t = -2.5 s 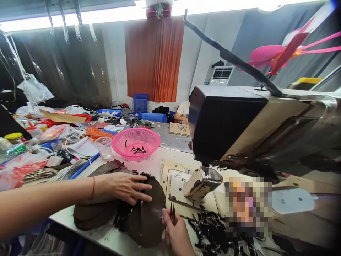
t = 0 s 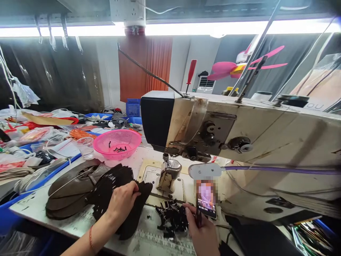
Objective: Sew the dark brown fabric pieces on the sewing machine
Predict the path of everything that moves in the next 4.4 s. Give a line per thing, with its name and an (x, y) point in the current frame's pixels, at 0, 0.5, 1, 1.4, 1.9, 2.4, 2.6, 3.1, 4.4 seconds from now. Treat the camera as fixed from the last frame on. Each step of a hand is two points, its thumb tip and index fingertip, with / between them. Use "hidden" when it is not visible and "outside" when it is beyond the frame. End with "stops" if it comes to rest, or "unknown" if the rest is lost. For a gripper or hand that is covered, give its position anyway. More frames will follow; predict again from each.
red-handled thread snips: (199, 217) (198, 221) (196, 213) (185, 212) (179, 210) (186, 209) (183, 212) (194, 207) (182, 195)
single dark brown fabric piece: (135, 210) (133, 209) (133, 203) (149, 220) (149, 221) (151, 224) (150, 225) (150, 226) (146, 216)
small black fabric loop: hidden hidden hidden (167, 204) (163, 209) (164, 209) (164, 210) (177, 207) (165, 197)
left hand: (136, 192)/(137, 192) (139, 192)/(136, 196) (137, 175)/(132, 183) (160, 204)/(161, 202) (158, 207)/(159, 208) (160, 207)/(162, 208) (160, 207)/(162, 209) (161, 214)/(159, 187) (161, 199)/(160, 194)
right hand: (187, 208)/(183, 206) (181, 209)/(181, 209) (174, 207)/(178, 204) (166, 205)/(170, 207) (159, 208)/(164, 205) (164, 208)/(168, 207) (164, 210)/(168, 213) (174, 204)/(178, 208) (165, 193)/(171, 201)

